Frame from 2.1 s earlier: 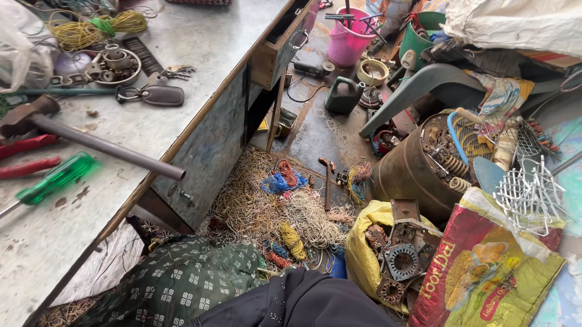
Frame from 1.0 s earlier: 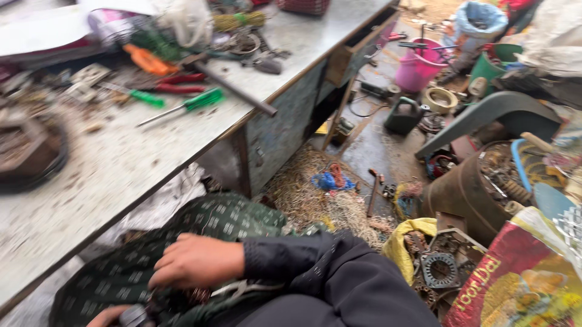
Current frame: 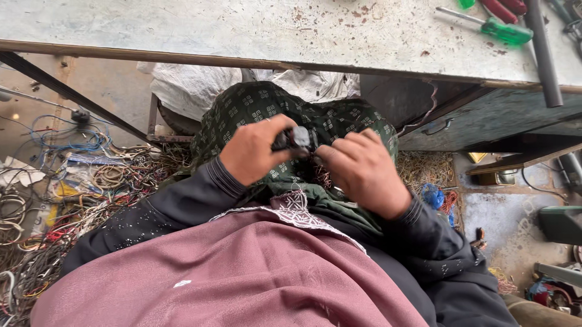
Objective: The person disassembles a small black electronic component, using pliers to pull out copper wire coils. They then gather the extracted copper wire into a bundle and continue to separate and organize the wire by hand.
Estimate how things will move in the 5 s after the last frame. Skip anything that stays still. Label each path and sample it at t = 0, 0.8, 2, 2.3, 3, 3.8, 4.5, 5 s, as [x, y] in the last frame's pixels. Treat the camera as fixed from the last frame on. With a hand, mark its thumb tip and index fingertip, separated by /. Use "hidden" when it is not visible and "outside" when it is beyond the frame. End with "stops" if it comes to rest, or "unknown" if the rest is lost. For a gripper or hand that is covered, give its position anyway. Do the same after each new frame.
small black stator with copper coils: [296, 142] [279, 123] [276, 121] [275, 120] [287, 158] [271, 150] [268, 136] [267, 141]
left hand: [303, 157]/[293, 131] [290, 130]/[280, 114] [266, 154]/[268, 135] [273, 135]/[272, 107] [290, 174]/[288, 143] [273, 163]/[272, 139] [268, 133]/[268, 121] [271, 138]/[272, 129]
right hand: [331, 163]/[322, 149] [360, 159]/[349, 145] [307, 172]/[304, 157] [323, 163]/[333, 156] [339, 137]/[346, 128] [330, 157]/[330, 147] [318, 122]/[318, 82] [304, 140]/[292, 125]

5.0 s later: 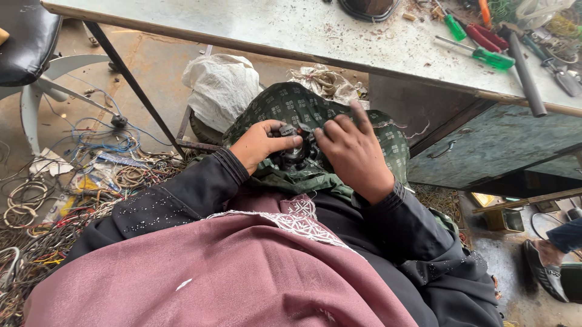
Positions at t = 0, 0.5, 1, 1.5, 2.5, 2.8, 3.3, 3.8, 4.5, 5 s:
small black stator with copper coils: [294, 145] [301, 148] [303, 138] [287, 120] [297, 148] [296, 149] [284, 133] [296, 146] [274, 113] [288, 137]
left hand: [298, 141]/[298, 136] [296, 139]/[303, 129] [295, 160]/[302, 134] [285, 113]/[285, 112] [303, 153]/[301, 134] [304, 158]/[300, 138] [296, 137]/[281, 120] [302, 152]/[296, 130] [282, 122]/[273, 106] [293, 144]/[290, 130]
right hand: [329, 141]/[319, 129] [332, 143]/[326, 133] [340, 129]/[335, 112] [332, 134]/[325, 122] [337, 133]/[334, 128] [330, 139]/[329, 132] [320, 152]/[312, 142] [334, 140]/[329, 137] [347, 143]/[341, 140] [354, 118]/[344, 100]

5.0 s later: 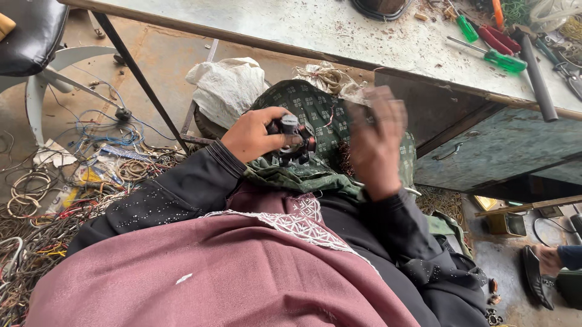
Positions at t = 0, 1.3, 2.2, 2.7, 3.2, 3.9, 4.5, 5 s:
small black stator with copper coils: [291, 135] [281, 120] [276, 115] [275, 122] [289, 134] [293, 131] [290, 144] [292, 143]
left hand: [296, 142]/[294, 128] [281, 105]/[282, 108] [286, 115]/[271, 99] [280, 128]/[277, 110] [295, 133]/[292, 124] [295, 120]/[296, 121] [290, 123]/[289, 131] [288, 120]/[287, 131]
right hand: [359, 118]/[349, 99] [338, 147]/[327, 134] [323, 149]/[318, 137] [332, 138]/[327, 130] [346, 136]/[350, 102] [326, 144]/[320, 130] [306, 172]/[325, 156] [308, 163]/[320, 159]

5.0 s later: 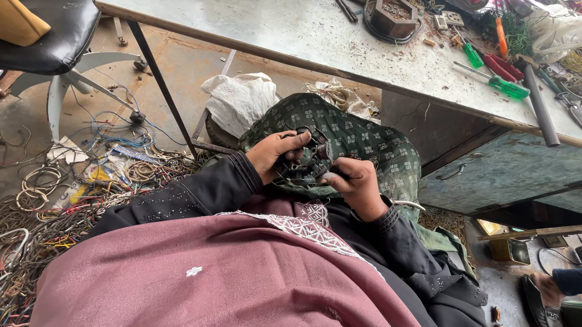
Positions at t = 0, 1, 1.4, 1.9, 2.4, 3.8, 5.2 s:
small black stator with copper coils: [307, 156] [281, 138] [276, 142] [276, 153] [273, 152] [287, 145] [289, 154]
silver long-nose pliers: hidden [381, 203] [381, 203] [381, 203] [381, 203] [401, 184] [401, 183]
left hand: [306, 135]/[303, 145] [280, 118]/[274, 130] [279, 122]/[273, 132] [273, 130]/[277, 138] [273, 131]/[276, 138] [282, 122]/[275, 135] [289, 136]/[288, 142]
right hand: [321, 177]/[332, 174] [412, 112]/[443, 85] [479, 95]/[494, 82] [456, 73]/[456, 64] [404, 141]/[405, 137] [417, 187]/[415, 177] [412, 188]/[410, 182]

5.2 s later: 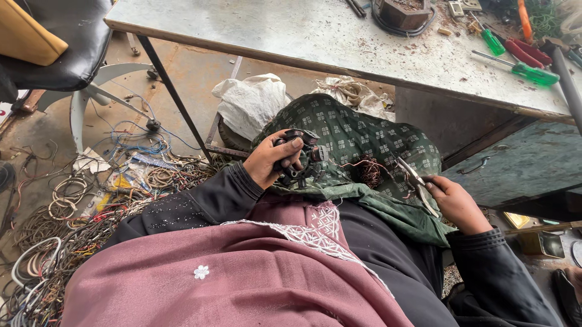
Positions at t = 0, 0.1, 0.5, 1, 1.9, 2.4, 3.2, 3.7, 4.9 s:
silver long-nose pliers: [416, 180] [416, 178] [430, 173] [429, 185] [446, 161] [352, 183] [372, 173] [381, 170] [380, 191]
left hand: [299, 141]/[298, 146] [300, 140]/[298, 146] [296, 135]/[296, 141] [299, 138]/[298, 143] [305, 143]/[302, 137] [314, 157]/[307, 140] [309, 149]/[308, 140] [308, 143]/[306, 138] [311, 147]/[310, 140]
right hand: [429, 185]/[426, 179] [429, 184]/[426, 178] [436, 179]/[434, 172] [434, 190]/[435, 183] [453, 170]/[435, 167] [362, 192]/[349, 187] [383, 179]/[366, 179] [391, 177]/[376, 178] [387, 199]/[378, 198]

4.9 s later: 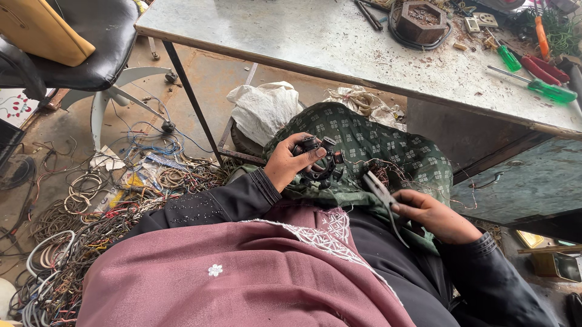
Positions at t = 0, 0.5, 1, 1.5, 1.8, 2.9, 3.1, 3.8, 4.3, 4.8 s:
small black stator with copper coils: [318, 162] [318, 162] [318, 163] [322, 163] [330, 192] [332, 197] [332, 194] [338, 199] [339, 193] [341, 190]
silver long-nose pliers: [387, 199] [393, 221] [427, 221] [424, 201] [396, 200] [377, 212] [380, 209] [373, 214] [384, 201] [379, 198]
left hand: [321, 153]/[319, 146] [321, 153]/[319, 145] [322, 156]/[320, 149] [328, 167]/[324, 150] [326, 198]/[335, 178] [332, 207]/[338, 188] [335, 203]/[340, 184] [339, 210]/[345, 189] [343, 197]/[345, 181] [346, 195]/[347, 178]
right hand: [395, 207]/[386, 206] [406, 228]/[399, 225] [440, 234]/[424, 222] [431, 211]/[418, 202] [405, 214]/[394, 202] [385, 225]/[384, 208] [389, 224]/[384, 204] [378, 222]/[370, 208] [388, 211]/[390, 190] [382, 210]/[384, 192]

